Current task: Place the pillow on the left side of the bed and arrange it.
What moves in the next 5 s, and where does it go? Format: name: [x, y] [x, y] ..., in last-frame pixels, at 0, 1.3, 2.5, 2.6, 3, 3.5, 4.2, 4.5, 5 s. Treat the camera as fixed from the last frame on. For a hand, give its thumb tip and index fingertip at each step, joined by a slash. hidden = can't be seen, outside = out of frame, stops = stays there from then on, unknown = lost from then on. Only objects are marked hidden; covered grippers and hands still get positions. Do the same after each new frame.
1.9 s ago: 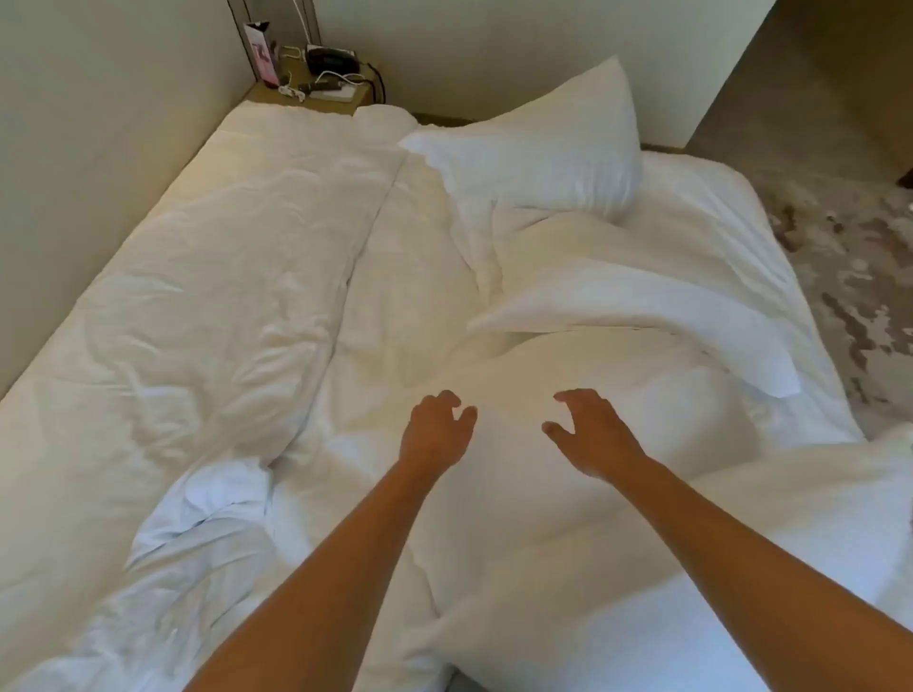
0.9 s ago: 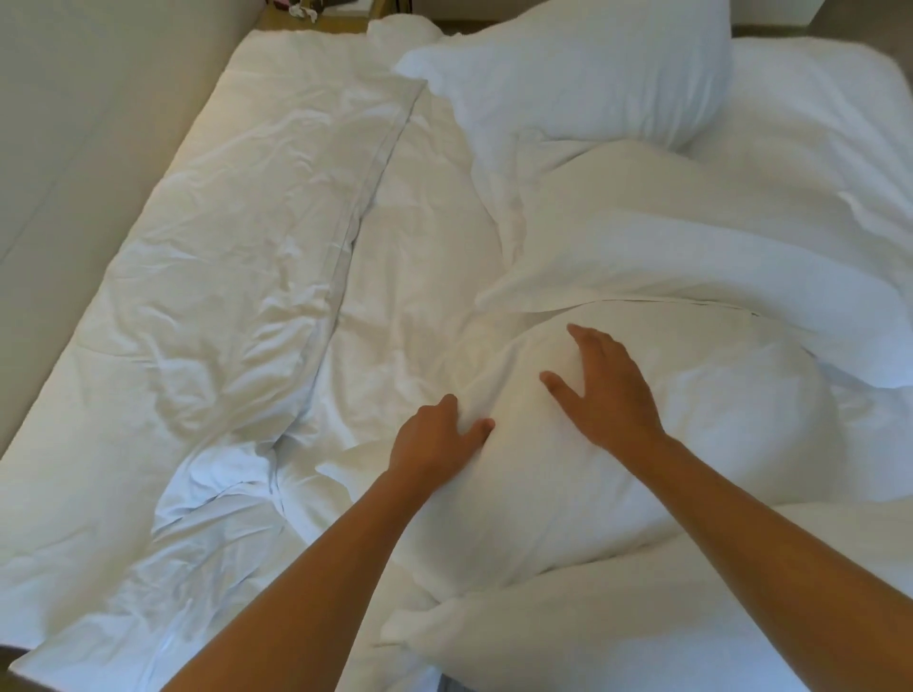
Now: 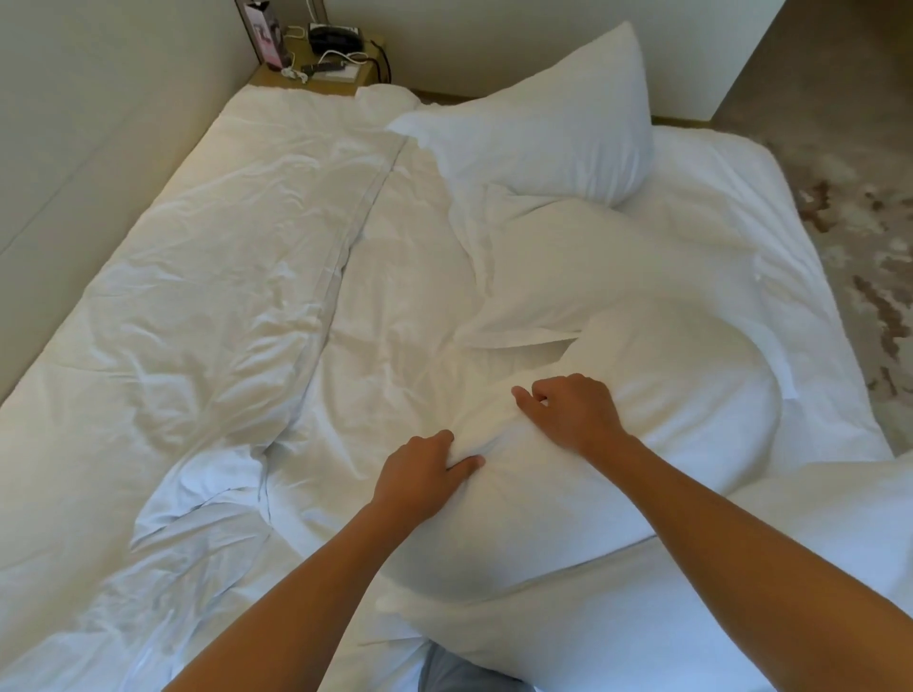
large white pillow: [585, 449] outside outside outside outside outside outside outside outside
left hand: [481, 453]/[445, 463] outside outside/[107, 677] outside/[96, 675] outside outside/[164, 640] outside/[9, 683] outside outside
right hand: [518, 390]/[559, 416] outside outside outside outside outside outside outside outside

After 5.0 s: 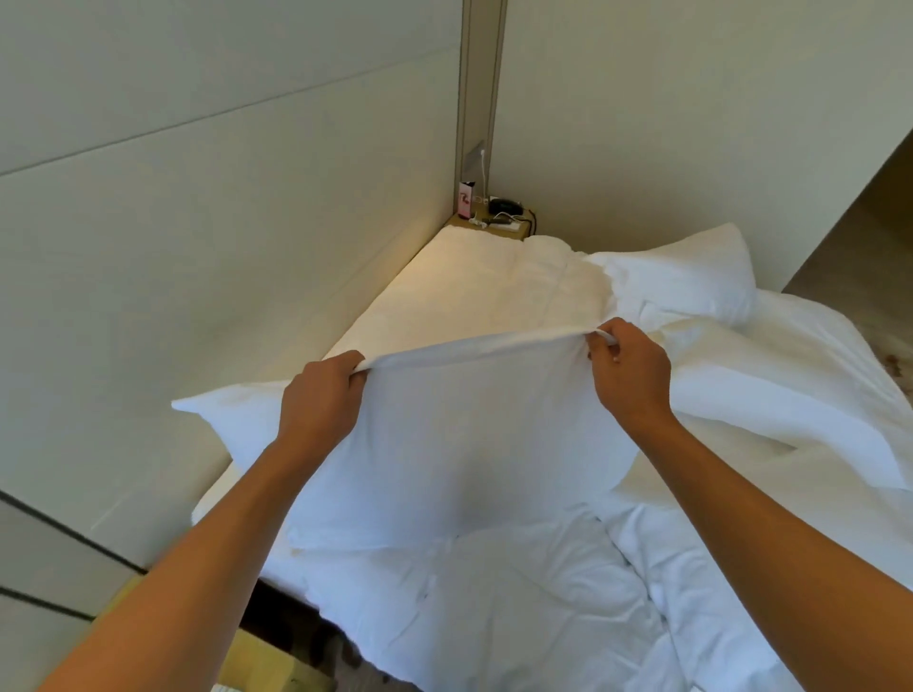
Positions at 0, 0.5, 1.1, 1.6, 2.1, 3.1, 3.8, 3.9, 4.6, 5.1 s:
large white pillow: [456, 442] [428, 474] [434, 461] [431, 461] [424, 445] [351, 389] [338, 387] [334, 394] [308, 370] [306, 370]
left hand: [351, 365]/[354, 386] [341, 385]/[335, 402] [335, 344]/[331, 358] [335, 344]/[327, 361] [302, 329]/[304, 343] [245, 312]/[250, 329] [219, 304]/[222, 316] [224, 313]/[228, 325] [187, 286]/[194, 301] [243, 328]/[211, 302]
right hand: [598, 334]/[595, 349] [525, 363]/[526, 368] [498, 332]/[508, 337] [496, 322]/[497, 325] [480, 299]/[480, 312] [408, 247]/[411, 252] [362, 231]/[366, 237] [360, 243]/[362, 248] [326, 218]/[326, 225] [317, 329]/[318, 314]

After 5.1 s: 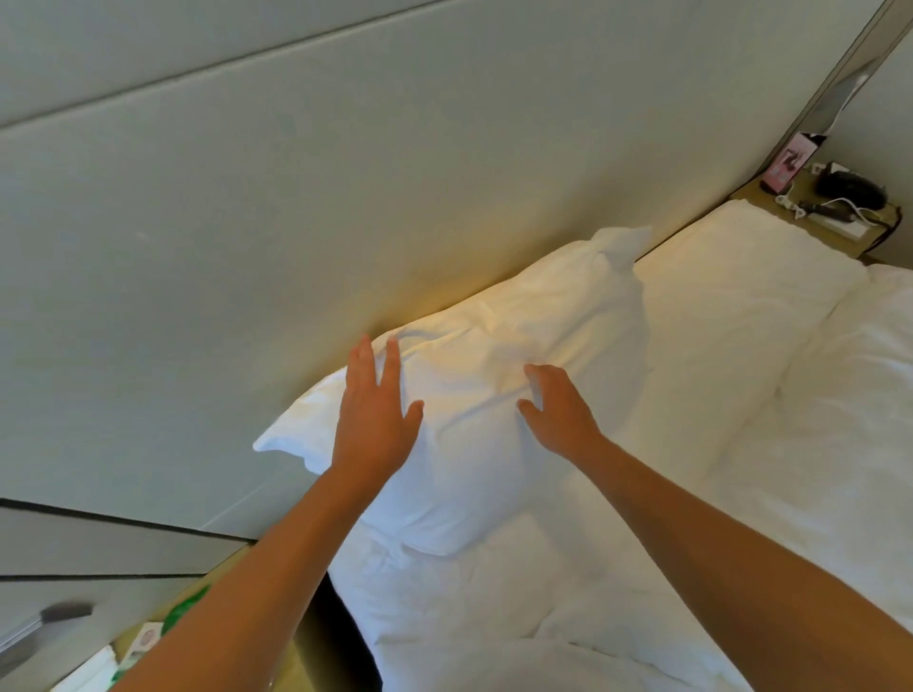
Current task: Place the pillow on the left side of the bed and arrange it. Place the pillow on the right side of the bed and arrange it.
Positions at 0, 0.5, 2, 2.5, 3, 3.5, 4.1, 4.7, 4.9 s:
large white pillow: [478, 392] [481, 385] [575, 460] stops
left hand: [419, 398]/[388, 340] [402, 444]/[382, 396] outside outside outside outside outside outside outside
right hand: [521, 402]/[529, 370] [476, 429]/[494, 387] outside outside outside outside outside outside outside

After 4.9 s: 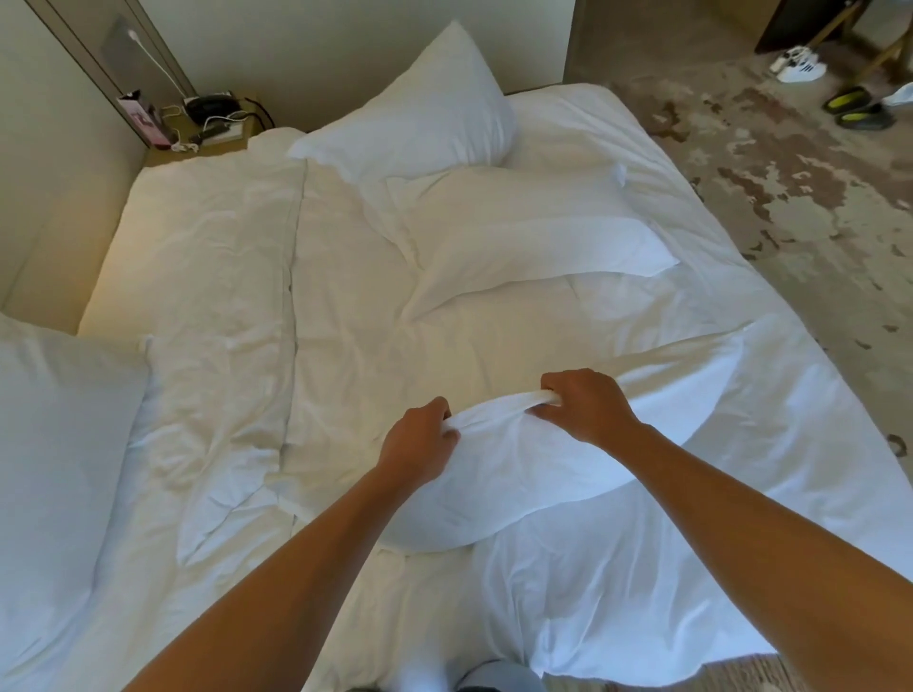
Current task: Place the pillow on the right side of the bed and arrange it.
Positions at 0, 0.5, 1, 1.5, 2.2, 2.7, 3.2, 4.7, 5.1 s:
smaller white pillow: [528, 457] [522, 448] [521, 458] [489, 513] [453, 565] [469, 569] [457, 552] [78, 577] [81, 561]
left hand: [449, 427]/[442, 429] [429, 401]/[420, 405] [423, 410]/[413, 419] [381, 428]/[369, 456] [339, 445]/[333, 467] [340, 473]/[330, 492] [333, 448]/[337, 458] outside outside
right hand: [530, 408]/[559, 406] [581, 355]/[587, 367] [594, 371]/[598, 382] [602, 416]/[612, 438] [601, 516]/[603, 532] [612, 510]/[614, 522] [587, 496]/[592, 491] [201, 437]/[218, 434] [201, 424]/[216, 418]

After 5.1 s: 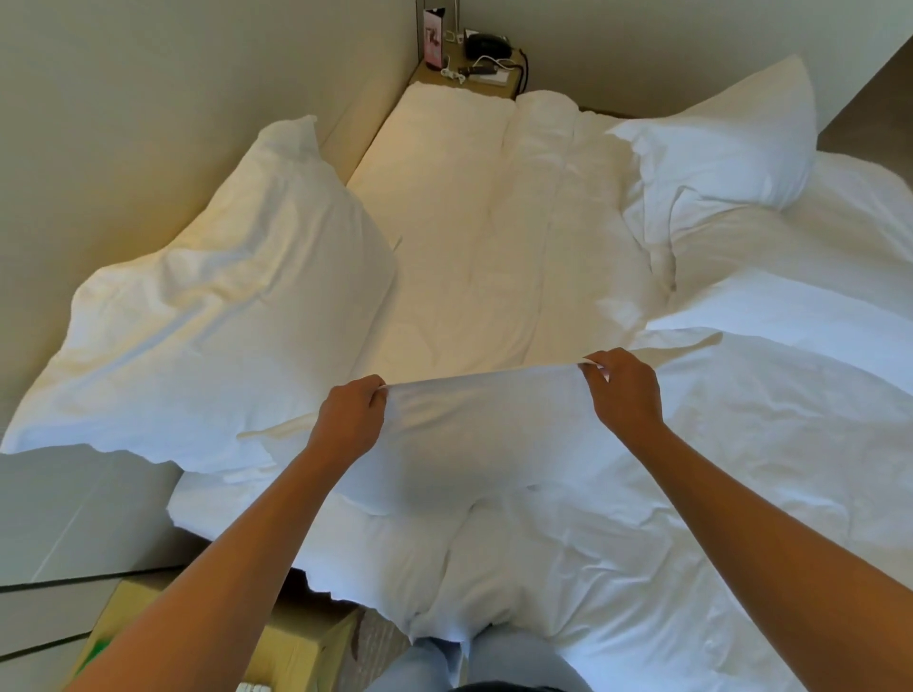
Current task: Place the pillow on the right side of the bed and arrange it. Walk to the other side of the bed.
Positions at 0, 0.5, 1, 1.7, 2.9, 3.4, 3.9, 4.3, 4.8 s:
smaller white pillow: [485, 435] [502, 411] [430, 327] [378, 342] [333, 331] [300, 333] [315, 332] [341, 372] hidden
left hand: [374, 388]/[378, 407] [374, 379]/[382, 397] [289, 329]/[302, 354] [301, 348]/[315, 358] [332, 385]/[320, 359] [289, 393]/[283, 359] [306, 392]/[297, 369] [490, 475]/[487, 457] outside
right hand: [587, 363]/[589, 363] [572, 330]/[568, 332] [493, 203]/[488, 206] [420, 212]/[423, 217] [361, 360]/[399, 330] [333, 350]/[375, 320] [351, 371]/[373, 351] [567, 497]/[569, 493] outside

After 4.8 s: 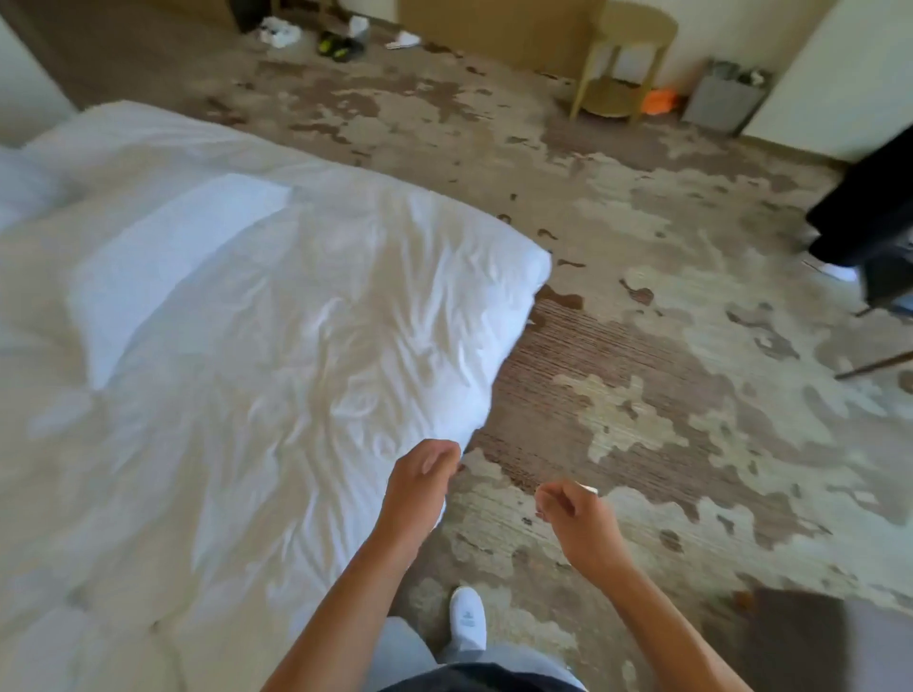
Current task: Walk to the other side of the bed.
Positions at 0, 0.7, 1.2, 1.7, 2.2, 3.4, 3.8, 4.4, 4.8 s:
left hand: [457, 451]/[468, 455] [558, 262]/[563, 272] [661, 105]/[665, 112] [582, 57]/[587, 59] outside outside outside outside outside
right hand: [542, 499]/[536, 516] [612, 259]/[606, 259] [690, 180]/[686, 181] [625, 35]/[621, 34] outside outside outside outside outside

